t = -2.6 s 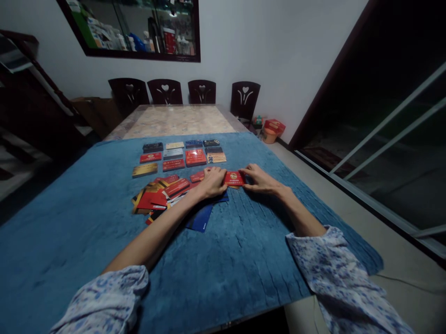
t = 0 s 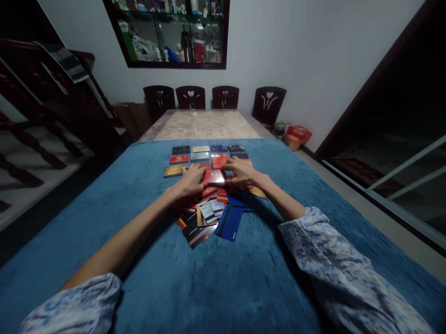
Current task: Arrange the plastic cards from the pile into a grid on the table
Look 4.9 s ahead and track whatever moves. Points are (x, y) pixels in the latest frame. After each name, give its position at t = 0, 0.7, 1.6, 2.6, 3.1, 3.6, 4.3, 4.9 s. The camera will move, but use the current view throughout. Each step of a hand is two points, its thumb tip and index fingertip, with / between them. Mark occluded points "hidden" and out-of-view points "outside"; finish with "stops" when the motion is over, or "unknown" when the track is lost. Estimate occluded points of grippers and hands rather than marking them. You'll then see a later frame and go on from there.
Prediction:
red card with gold emblem: (215, 176) (195, 170) (177, 158) stops
left hand: (205, 183)/(207, 177) (188, 178)/(190, 172) (171, 166)/(172, 162) (170, 168)/(173, 166) (171, 168)/(173, 166) (170, 167)/(174, 162) (172, 169)/(176, 165) (193, 187)/(198, 188)
right hand: (224, 183)/(222, 175) (207, 177)/(206, 170) (188, 164)/(187, 157) (188, 163)/(187, 159) (189, 163)/(187, 159) (189, 164)/(189, 159) (196, 161)/(196, 164) (212, 181)/(209, 183)

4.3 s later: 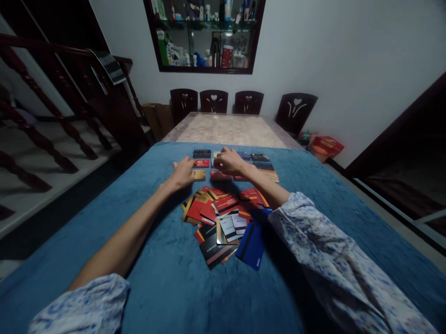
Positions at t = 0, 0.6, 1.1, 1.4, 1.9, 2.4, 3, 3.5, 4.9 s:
red card with text and gold stripe: (224, 203) (224, 203) (224, 201) (222, 200) (222, 200) (222, 193) (222, 189) stops
left hand: (193, 172)/(197, 168) (214, 195)/(218, 196) (218, 204)/(215, 211) (212, 207)/(211, 210) (212, 206)/(210, 210) (206, 193)/(211, 198) (207, 191)/(214, 193) (207, 192)/(217, 183) (209, 193)/(215, 178)
right hand: (218, 167)/(217, 169) (233, 190)/(229, 191) (232, 201)/(226, 199) (232, 208)/(227, 200) (232, 205)/(225, 197) (231, 193)/(227, 194) (232, 191)/(223, 181) (231, 189)/(223, 180) (230, 192)/(223, 177)

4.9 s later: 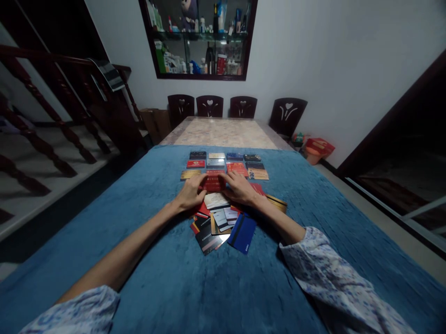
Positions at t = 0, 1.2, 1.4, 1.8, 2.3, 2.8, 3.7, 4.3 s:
red card with text and gold stripe: (214, 184) (214, 185) (215, 183) (215, 176) stops
left hand: (204, 191)/(209, 177) (204, 193)/(209, 181) (205, 190)/(210, 180) (207, 182)/(210, 174) (207, 179)/(209, 175) (206, 179)/(207, 177) (206, 179)/(211, 173) (204, 186)/(209, 180)
right hand: (224, 189)/(217, 176) (221, 194)/(218, 181) (223, 191)/(219, 179) (226, 182)/(222, 174) stops

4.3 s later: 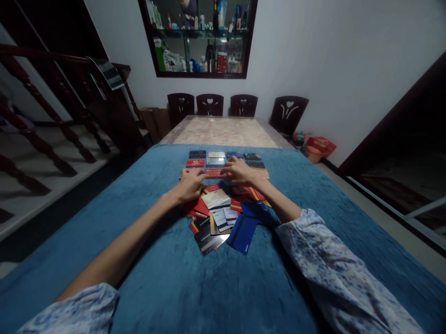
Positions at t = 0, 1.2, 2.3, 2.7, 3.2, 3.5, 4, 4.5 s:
black card with white back: (216, 199) (215, 199) (214, 194) (212, 190) (211, 188) (210, 186) stops
left hand: (203, 185)/(209, 180) (211, 207)/(204, 208) (202, 196)/(203, 202) (198, 193)/(203, 198) (198, 190)/(207, 190) (199, 188)/(210, 180) stops
right hand: (226, 178)/(221, 176) (223, 201)/(217, 198) (224, 192)/(218, 193) (223, 189)/(215, 186) (223, 187)/(215, 179) stops

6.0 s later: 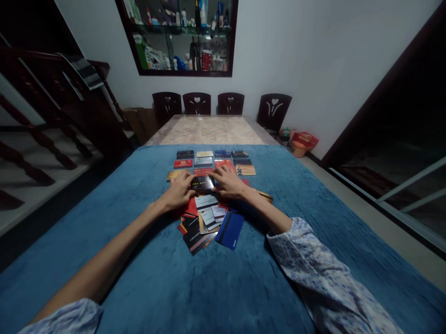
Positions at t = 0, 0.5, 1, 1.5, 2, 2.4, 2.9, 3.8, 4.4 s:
black card with white back: (202, 184) (213, 179) (230, 172) (238, 165) (242, 158) (242, 155) stops
left hand: (193, 191)/(198, 178) (204, 186)/(210, 176) (221, 180)/(224, 174) (230, 172)/(233, 166) (233, 165)/(236, 161) (234, 161)/(237, 155) (234, 157)/(236, 152) (232, 158)/(234, 156) (231, 158)/(233, 156)
right hand: (212, 190)/(207, 176) (224, 184)/(219, 174) (239, 179)/(234, 168) (246, 172)/(242, 163) (249, 166)/(245, 158) (249, 160)/(245, 153) (248, 156)/(246, 151) (246, 157)/(243, 154) (247, 156)/(243, 154)

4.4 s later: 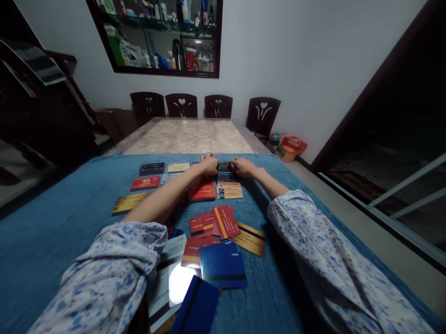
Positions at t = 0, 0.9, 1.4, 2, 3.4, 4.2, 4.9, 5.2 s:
left hand: (213, 173)/(217, 170) (211, 185)/(221, 176) (209, 210)/(222, 198) (212, 222)/(227, 216) (204, 228)/(218, 227) (212, 221)/(214, 227) (209, 217)/(224, 206) (208, 217)/(223, 205)
right hand: (233, 170)/(228, 166) (237, 178)/(232, 175) (238, 199)/(233, 196) (230, 224)/(231, 218) (232, 240)/(233, 230) (242, 222)/(236, 223) (238, 211)/(233, 203) (240, 216)/(231, 201)

